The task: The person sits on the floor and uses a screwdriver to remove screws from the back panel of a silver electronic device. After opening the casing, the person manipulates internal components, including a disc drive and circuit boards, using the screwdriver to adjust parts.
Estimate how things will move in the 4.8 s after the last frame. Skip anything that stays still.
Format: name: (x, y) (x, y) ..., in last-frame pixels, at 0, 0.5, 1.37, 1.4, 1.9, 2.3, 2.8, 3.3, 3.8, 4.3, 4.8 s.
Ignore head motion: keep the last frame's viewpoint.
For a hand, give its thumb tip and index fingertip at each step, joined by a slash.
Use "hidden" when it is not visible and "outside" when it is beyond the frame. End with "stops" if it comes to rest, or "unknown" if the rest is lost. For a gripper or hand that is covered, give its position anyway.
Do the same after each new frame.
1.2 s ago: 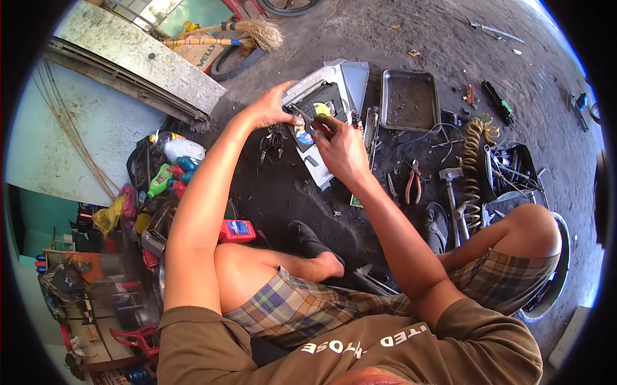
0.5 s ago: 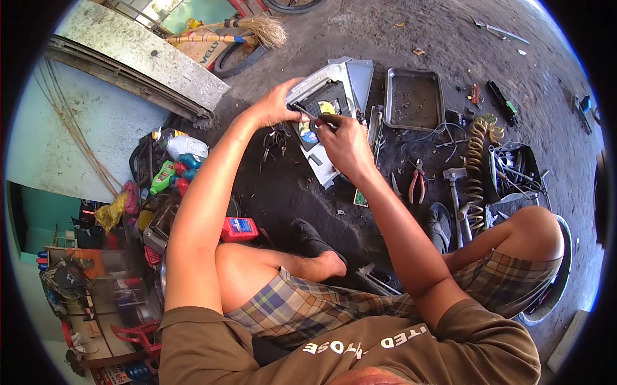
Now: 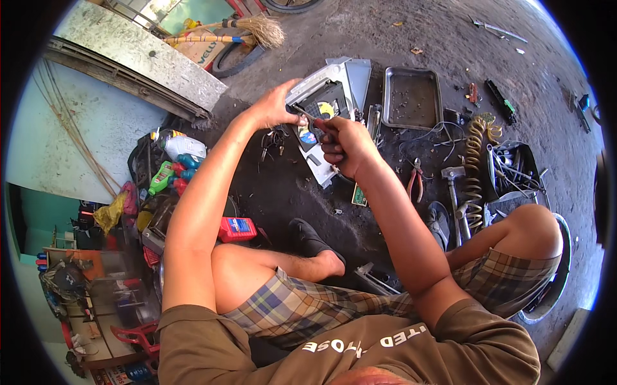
right hand: (326, 122)/(318, 127) (325, 119)/(333, 110) (327, 120)/(333, 113) (327, 119)/(334, 112) (327, 122)/(333, 115) (324, 121)/(331, 116) (326, 121)/(331, 115) (326, 123)/(332, 114) (323, 123)/(329, 118) (321, 125)/(323, 118) (320, 132)/(325, 119)

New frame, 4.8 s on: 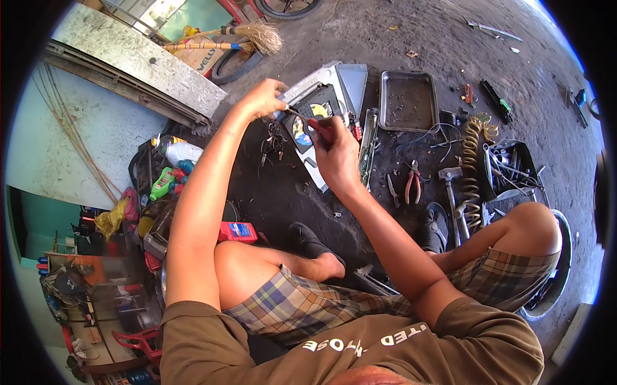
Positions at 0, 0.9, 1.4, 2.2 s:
left hand: (285, 107)/(288, 93) (280, 109)/(285, 101) (278, 107)/(282, 101) (277, 106)/(276, 104)
right hand: (319, 136)/(324, 123) (315, 141)/(313, 125) (313, 133)/(318, 120) (305, 143)/(301, 124)

